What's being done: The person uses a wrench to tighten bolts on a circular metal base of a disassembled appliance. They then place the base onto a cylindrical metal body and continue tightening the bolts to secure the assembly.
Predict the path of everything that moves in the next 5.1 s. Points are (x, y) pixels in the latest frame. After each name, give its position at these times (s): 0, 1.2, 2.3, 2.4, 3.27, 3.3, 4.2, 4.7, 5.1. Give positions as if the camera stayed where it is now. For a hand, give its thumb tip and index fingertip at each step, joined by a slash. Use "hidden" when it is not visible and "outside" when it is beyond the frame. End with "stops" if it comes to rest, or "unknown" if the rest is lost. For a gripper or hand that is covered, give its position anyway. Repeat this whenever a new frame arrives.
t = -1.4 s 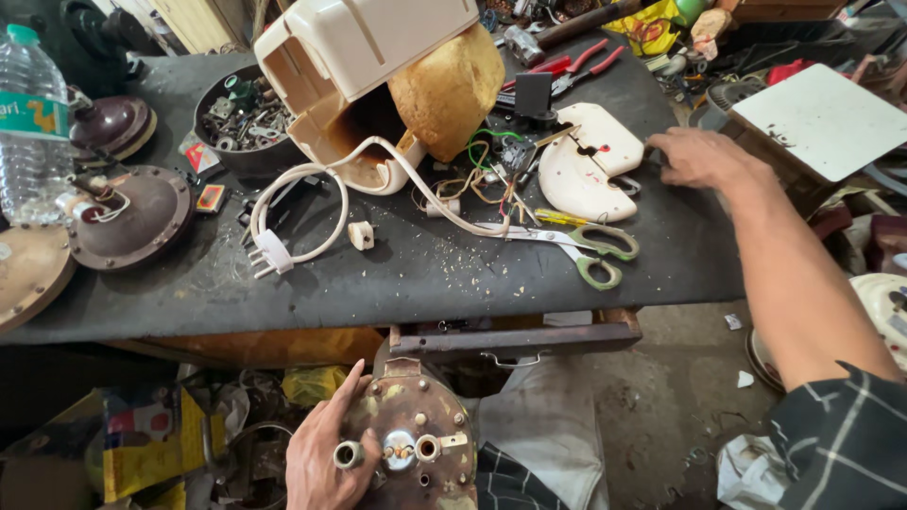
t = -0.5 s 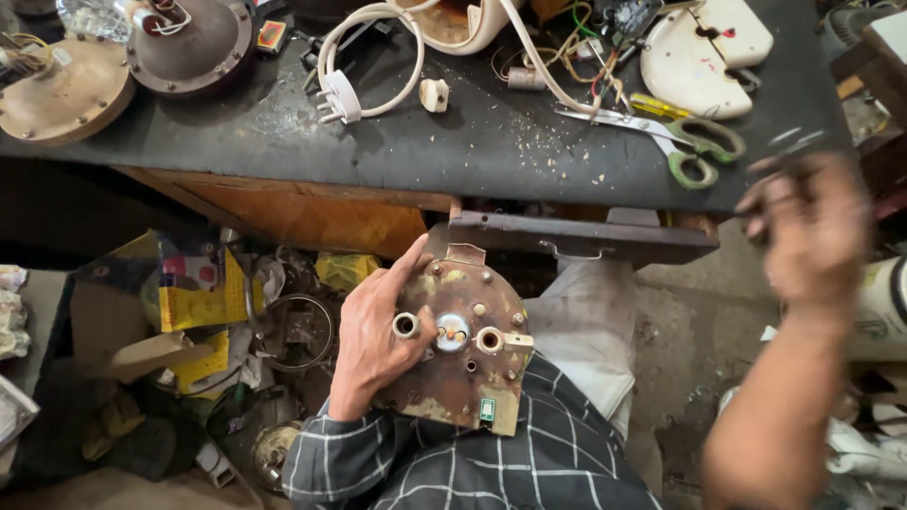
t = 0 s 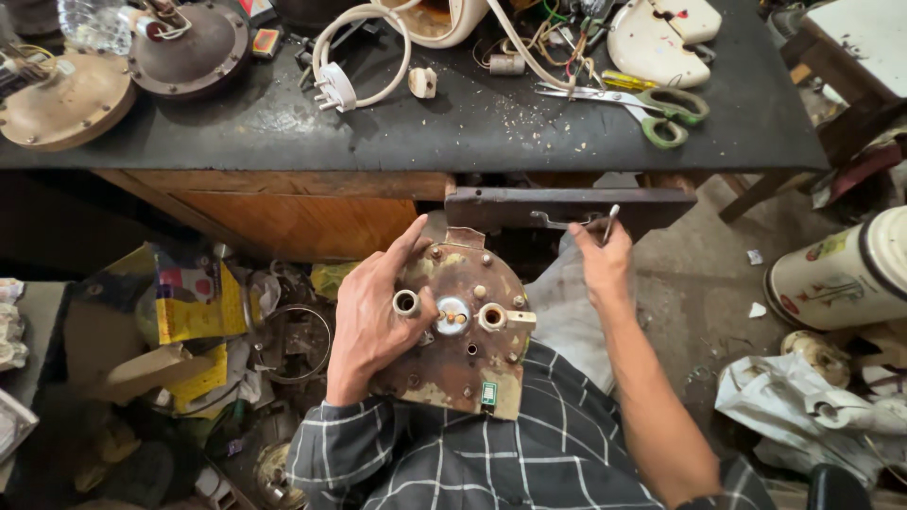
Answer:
rusty round metal heater tank with pipes: (453, 326) (535, 309) (539, 283) (534, 288) (530, 301) (530, 303) (535, 313) (516, 316) (521, 317)
steel combination wrench: (609, 229) (619, 324) (624, 267) (627, 272) (628, 262) (629, 263) (620, 270) (612, 276) (614, 276)
dark wooden drawer with metal handle: (567, 210) (558, 173) stops
small metal nut: (453, 259) hidden (520, 214) (517, 219) (512, 235) (513, 237) (508, 245) (497, 255) (503, 254)
left hand: (426, 297)/(420, 213) (532, 268)/(529, 164) (532, 270)/(492, 172) (529, 280)/(488, 182) (529, 297)/(490, 199) (529, 298)/(490, 200) (514, 287)/(485, 209) (559, 339)/(539, 279) (585, 333)/(562, 321)
right hand: (570, 223)/(585, 226) (617, 297)/(589, 272) (591, 258)/(583, 229) (605, 255)/(595, 227) (655, 266)/(669, 257) (654, 271)/(669, 261) (653, 280)/(663, 264) (638, 283)/(652, 274) (642, 286)/(649, 280)

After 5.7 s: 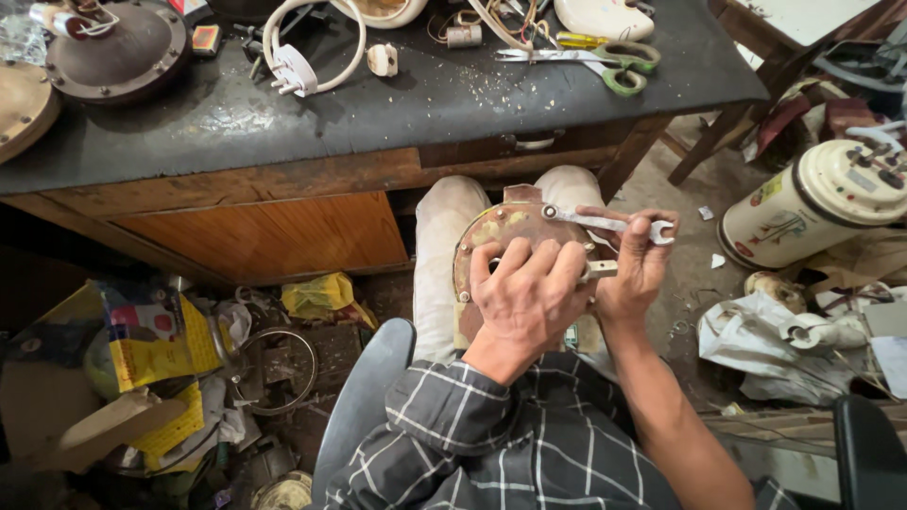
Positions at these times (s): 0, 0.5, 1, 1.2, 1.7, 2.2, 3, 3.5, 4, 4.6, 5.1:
steel combination wrench: (607, 222) (590, 209) (625, 203) (622, 217) (617, 206) (618, 207) (474, 233) (480, 209) (562, 212) (553, 196) (547, 200)
left hand: (585, 266)/(567, 269) (582, 290)/(575, 284) (579, 295)/(569, 280) (576, 293)/(569, 280) (581, 302)/(577, 296) (576, 309)/(573, 271) (582, 302)/(575, 269) (577, 307)/(574, 267) (567, 308)/(568, 271) (569, 302)/(571, 262) (571, 302)/(544, 283)
right hand: (644, 226)/(635, 220) (604, 170)/(604, 161) (654, 179)/(671, 156) (651, 198)/(671, 179) (638, 182)/(650, 162) (639, 181)/(651, 165) (474, 231)/(466, 217) (454, 206)/(449, 188) (585, 193)/(578, 186) (565, 170)/(557, 157) (561, 166)/(567, 133)

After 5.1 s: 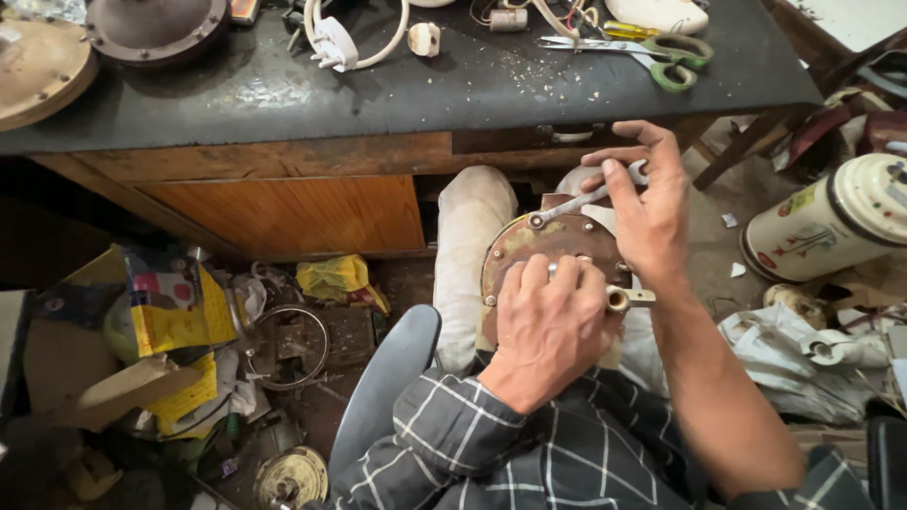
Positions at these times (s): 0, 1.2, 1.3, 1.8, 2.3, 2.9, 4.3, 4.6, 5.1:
rusty round metal heater tank with pipes: (556, 282) (557, 284) (557, 285) (561, 287) (558, 276) (555, 288) (580, 317) (581, 323) (570, 314)
steel combination wrench: (591, 195) (584, 202) (583, 203) (560, 200) (544, 197) (559, 209) (545, 239) (516, 266) (456, 336)
small metal nut: (536, 221) (538, 224) (540, 225) (524, 231) (514, 231) (518, 246) (539, 278) (549, 279) hidden
left hand: (612, 302)/(586, 281) (623, 298)/(590, 308) (621, 305)/(591, 317) (625, 307)/(591, 312) (610, 305)/(604, 247) (584, 342)/(620, 290) (587, 371)/(649, 336) (596, 373)/(649, 341) (578, 377)/(628, 349)
right hand: (610, 161)/(620, 127) (622, 156)/(620, 127) (627, 163)/(618, 136) (591, 140)/(581, 147) (561, 135)/(555, 144) (575, 141)/(564, 121) (524, 201)/(532, 211) (430, 289)/(425, 295) (460, 357)/(452, 347)

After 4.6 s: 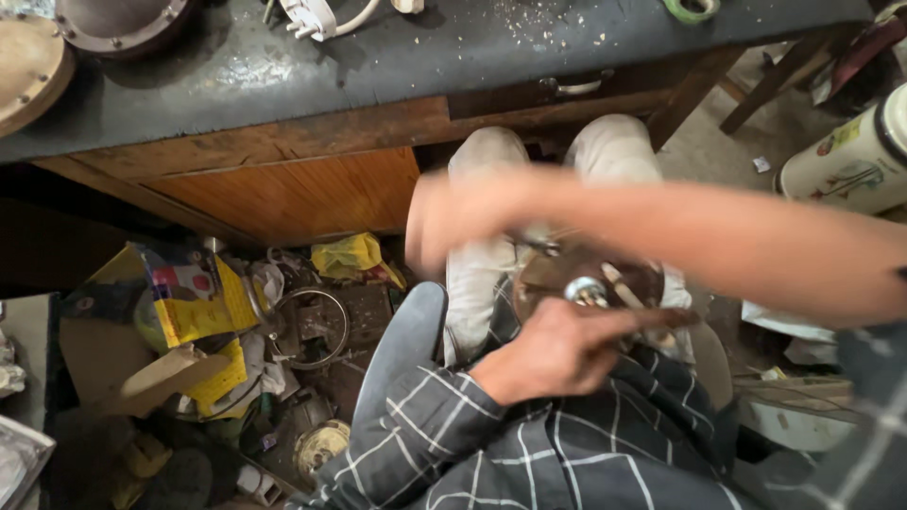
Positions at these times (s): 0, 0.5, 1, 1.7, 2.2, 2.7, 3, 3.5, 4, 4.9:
rusty round metal heater tank with pipes: (587, 295) (576, 286) (582, 289) (572, 284) (572, 286) (568, 284) (584, 291) (575, 289) stops
steel combination wrench: (517, 238) (459, 315) (482, 321) (591, 196) (610, 237) (607, 236) (530, 211) (483, 312) (604, 194) (621, 238)
left hand: (605, 345)/(660, 310) (586, 349)/(638, 319) (606, 356)/(674, 325) (593, 340)/(654, 312) (595, 342)/(653, 314) (595, 335)/(650, 307) (611, 349)/(667, 323) (598, 344)/(656, 323) stops
right hand: (429, 269)/(425, 275) (464, 336)/(456, 326) (475, 339)/(458, 337) (609, 160)/(616, 123) (650, 223)/(667, 214) (644, 230)/(662, 220) (490, 208)/(480, 163) (483, 330)/(469, 319) (614, 160)/(617, 125) (641, 232)/(654, 221)

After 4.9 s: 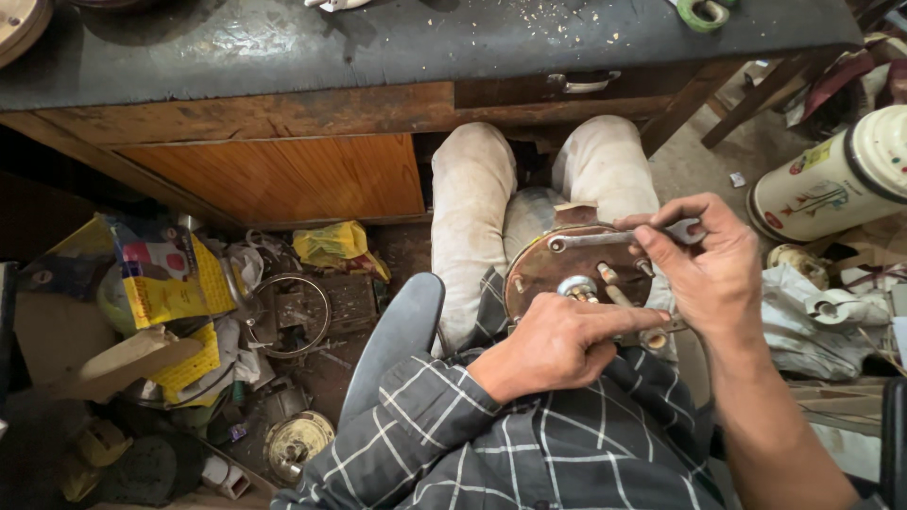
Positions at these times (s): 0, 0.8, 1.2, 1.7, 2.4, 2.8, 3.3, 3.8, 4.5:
steel combination wrench: (625, 237) (467, 265) (505, 222) (590, 256) (591, 258) (596, 250) (596, 251) (593, 249) (582, 252)
right hand: (645, 232)/(658, 221) (470, 286)/(434, 281) (489, 259)/(478, 237) (574, 242)/(548, 235) (573, 251)/(538, 239) (565, 250)/(536, 231) (574, 258)/(531, 231) (573, 255)/(529, 230) (550, 259)/(521, 222)

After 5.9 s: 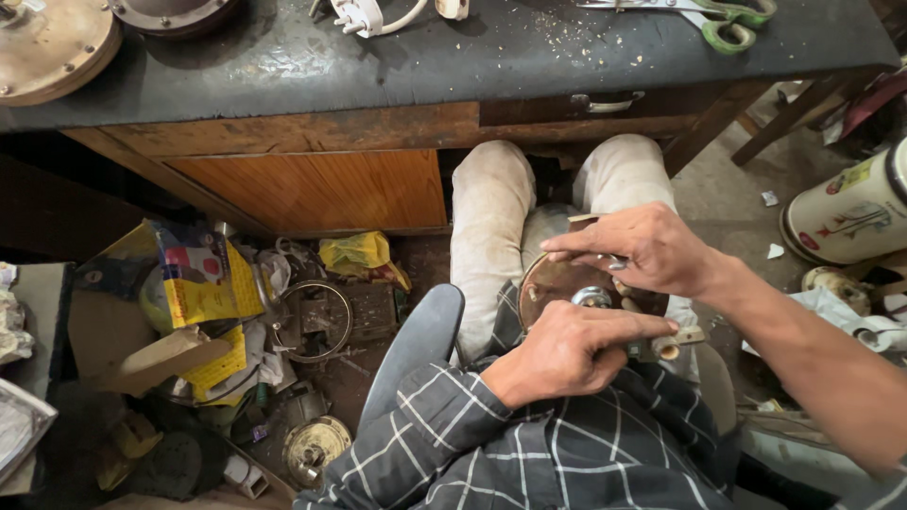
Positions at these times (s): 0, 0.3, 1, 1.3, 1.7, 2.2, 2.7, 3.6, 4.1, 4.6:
steel combination wrench: (615, 262) (601, 263) (608, 267) (592, 268) (608, 275) (606, 271) (600, 268) (636, 254) (655, 247) (687, 232)
small metal nut: (561, 256) (566, 253) (561, 254) (567, 254) (561, 257) (568, 254) (567, 252) (618, 93) (641, 18) (641, 18)

